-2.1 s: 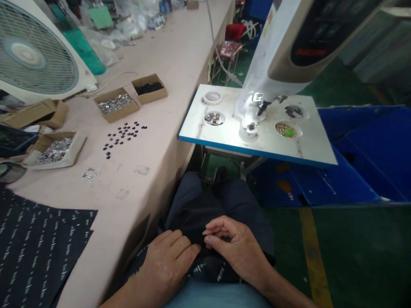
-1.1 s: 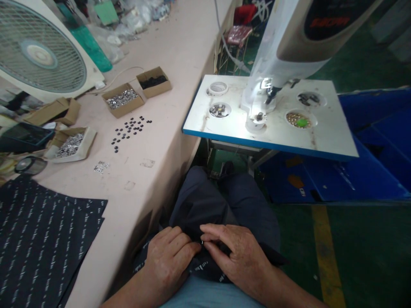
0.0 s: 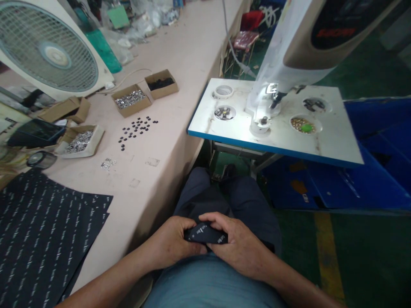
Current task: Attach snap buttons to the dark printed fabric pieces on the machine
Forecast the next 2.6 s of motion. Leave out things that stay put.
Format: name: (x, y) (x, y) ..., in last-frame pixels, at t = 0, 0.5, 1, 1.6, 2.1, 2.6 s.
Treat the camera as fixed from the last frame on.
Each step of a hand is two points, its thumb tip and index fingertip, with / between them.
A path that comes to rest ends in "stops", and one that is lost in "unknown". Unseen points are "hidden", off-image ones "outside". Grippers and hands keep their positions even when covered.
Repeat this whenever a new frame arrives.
dark printed fabric piece: (205, 234) (205, 231) (205, 230) (206, 229) (204, 228) (194, 220)
left hand: (205, 252)/(199, 248) (206, 249)/(198, 248) (196, 242)/(192, 245) (205, 244)/(203, 245) (213, 241)/(204, 243) (200, 214)/(205, 214)
right hand: (212, 242)/(198, 221) (212, 242)/(201, 219) (214, 239)/(200, 218) (212, 238)/(203, 220) (214, 230)/(205, 215) (197, 201)/(198, 199)

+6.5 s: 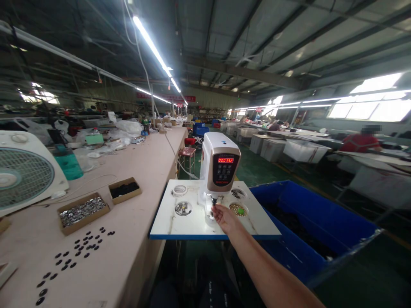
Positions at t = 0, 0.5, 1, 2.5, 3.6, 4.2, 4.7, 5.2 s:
dark printed fabric piece: hidden hidden hidden (214, 244) (213, 248) (213, 251) (210, 255) (211, 255)
right hand: (218, 200)/(215, 201) (217, 202)/(216, 204) (228, 239)/(225, 225) (216, 208)/(215, 212) stops

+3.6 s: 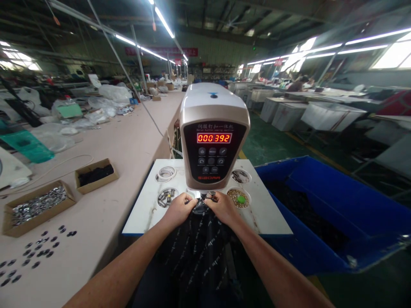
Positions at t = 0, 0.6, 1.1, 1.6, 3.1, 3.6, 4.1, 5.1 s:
dark printed fabric piece: (200, 250) (200, 253) (197, 255) (199, 255) (333, 227) hidden hidden hidden

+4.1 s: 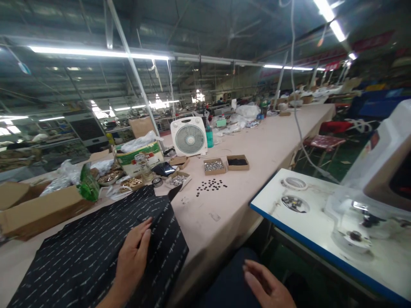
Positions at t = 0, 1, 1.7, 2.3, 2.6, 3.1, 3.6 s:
dark printed fabric piece: (106, 252) (263, 293) outside outside outside outside (252, 305)
left hand: (149, 233)/(152, 224) (278, 273)/(284, 221) (270, 260)/(279, 268) (263, 266)/(269, 273) (254, 307)/outside outside (254, 291)/(257, 298)
right hand: (243, 265)/(238, 255) outside/(315, 275) (313, 295)/(313, 252) outside/(294, 292) outside (273, 300)/(267, 298) (268, 306)/(252, 277)

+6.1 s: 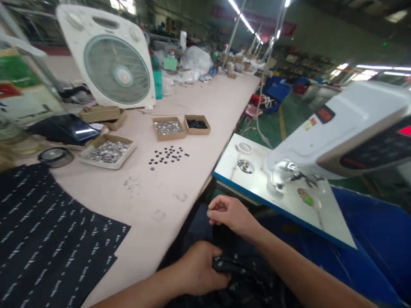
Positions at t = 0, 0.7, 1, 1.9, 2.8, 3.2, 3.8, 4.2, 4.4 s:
dark printed fabric piece: (234, 274) (243, 299) outside outside outside outside outside outside outside
small metal snap part: (209, 213) (249, 306) outside outside hidden hidden hidden hidden hidden
left hand: (223, 281)/(217, 281) outside outside outside outside outside outside outside outside
right hand: (207, 215)/(209, 213) outside/(251, 293) outside/(252, 306) outside outside/(237, 291) outside/(233, 291) outside/(230, 295) outside/(234, 302) outside/(231, 296)

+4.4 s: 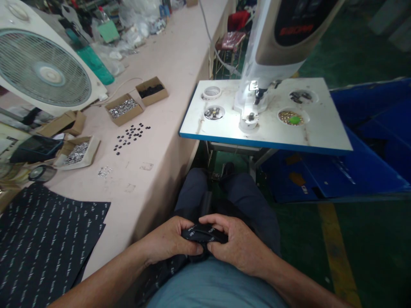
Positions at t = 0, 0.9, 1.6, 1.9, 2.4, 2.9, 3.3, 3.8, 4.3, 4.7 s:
dark printed fabric piece: (203, 235) (203, 235) (203, 232) (203, 230) (208, 235) (203, 232) (202, 236) (203, 237) (203, 239) (205, 249)
left hand: (201, 254)/(198, 249) (202, 249)/(195, 248) (199, 244)/(192, 244) (200, 239)/(193, 240) (193, 235)/(193, 241) (191, 253)/(200, 250) (190, 260)/(199, 256) (186, 255)/(198, 252) (183, 254)/(196, 251) (184, 246)/(195, 248)
right hand: (213, 245)/(197, 223) (212, 247)/(198, 220) (212, 241)/(198, 216) (211, 241)/(198, 216) (218, 246)/(201, 218) (210, 247)/(203, 229) (210, 244)/(205, 229) (212, 245)/(205, 228) (209, 247)/(197, 231) (199, 287)/(199, 231)

